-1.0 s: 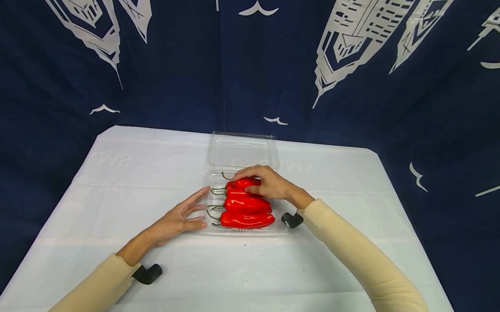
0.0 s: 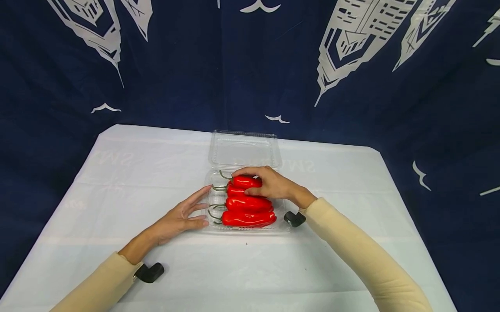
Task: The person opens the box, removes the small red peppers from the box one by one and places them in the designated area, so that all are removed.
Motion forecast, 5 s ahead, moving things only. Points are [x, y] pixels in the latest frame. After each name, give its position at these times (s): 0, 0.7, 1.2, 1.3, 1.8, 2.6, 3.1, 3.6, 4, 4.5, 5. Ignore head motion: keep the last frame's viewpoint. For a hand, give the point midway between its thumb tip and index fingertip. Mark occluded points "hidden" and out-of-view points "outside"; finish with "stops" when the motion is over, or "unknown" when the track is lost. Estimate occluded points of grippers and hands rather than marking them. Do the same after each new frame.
small red pepper: [248, 182] [256, 178] [275, 171] [280, 170] [300, 170] [317, 180] [317, 185] stops
right hand: [244, 186] [253, 180] [272, 172] [277, 171] [296, 171] [312, 180] [313, 185] stops

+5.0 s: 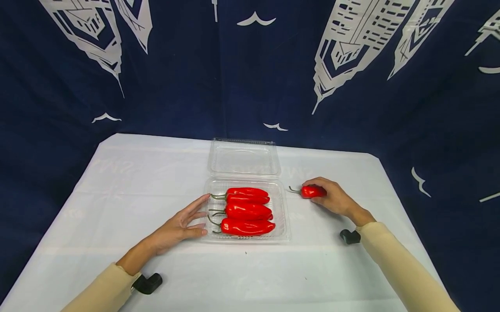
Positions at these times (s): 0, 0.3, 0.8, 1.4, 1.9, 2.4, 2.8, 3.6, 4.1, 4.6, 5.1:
right hand: [313, 193] [312, 194] [314, 191] [309, 182] [292, 184] [273, 196] [258, 207] [248, 216] stops

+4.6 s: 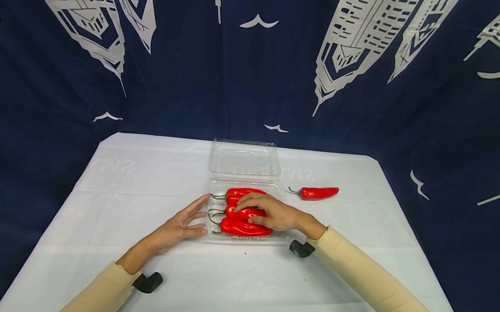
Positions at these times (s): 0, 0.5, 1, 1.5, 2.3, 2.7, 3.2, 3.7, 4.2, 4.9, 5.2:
small red pepper: [248, 213] [247, 212] [250, 209] [254, 206] [274, 196] [288, 194] [306, 196] [321, 200] stops
right hand: [246, 217] [246, 215] [250, 213] [252, 212] [272, 198] [286, 196] [304, 196] [320, 201] stops

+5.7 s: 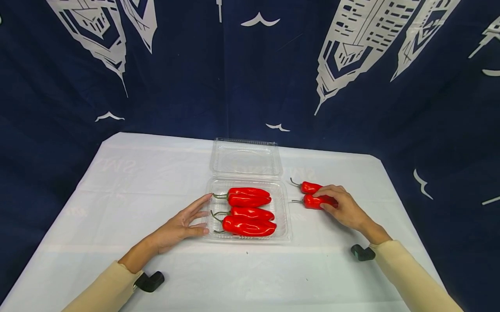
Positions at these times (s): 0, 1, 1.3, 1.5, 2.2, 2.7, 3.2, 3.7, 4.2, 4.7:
right hand: [323, 202] [321, 197] [316, 193] [308, 193] [281, 194] [263, 200] [253, 201] [250, 205] stops

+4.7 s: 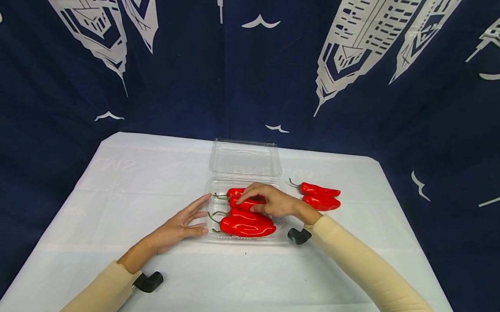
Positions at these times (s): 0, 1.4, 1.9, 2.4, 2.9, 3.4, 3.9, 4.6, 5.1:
small red pepper: [248, 204] [253, 197] [260, 194] [267, 191] [291, 185] [318, 183] [328, 196] [327, 210] [322, 212]
right hand: [250, 207] [253, 202] [261, 199] [266, 193] [292, 188] [318, 190] [330, 203] [329, 218] [326, 219]

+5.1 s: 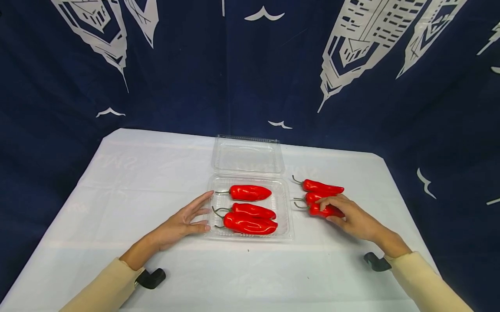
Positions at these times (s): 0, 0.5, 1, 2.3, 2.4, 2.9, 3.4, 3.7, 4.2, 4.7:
right hand: [329, 217] [327, 218] [327, 220] [329, 212] [329, 212] [322, 205] [302, 207] [286, 210] [263, 219] [253, 225]

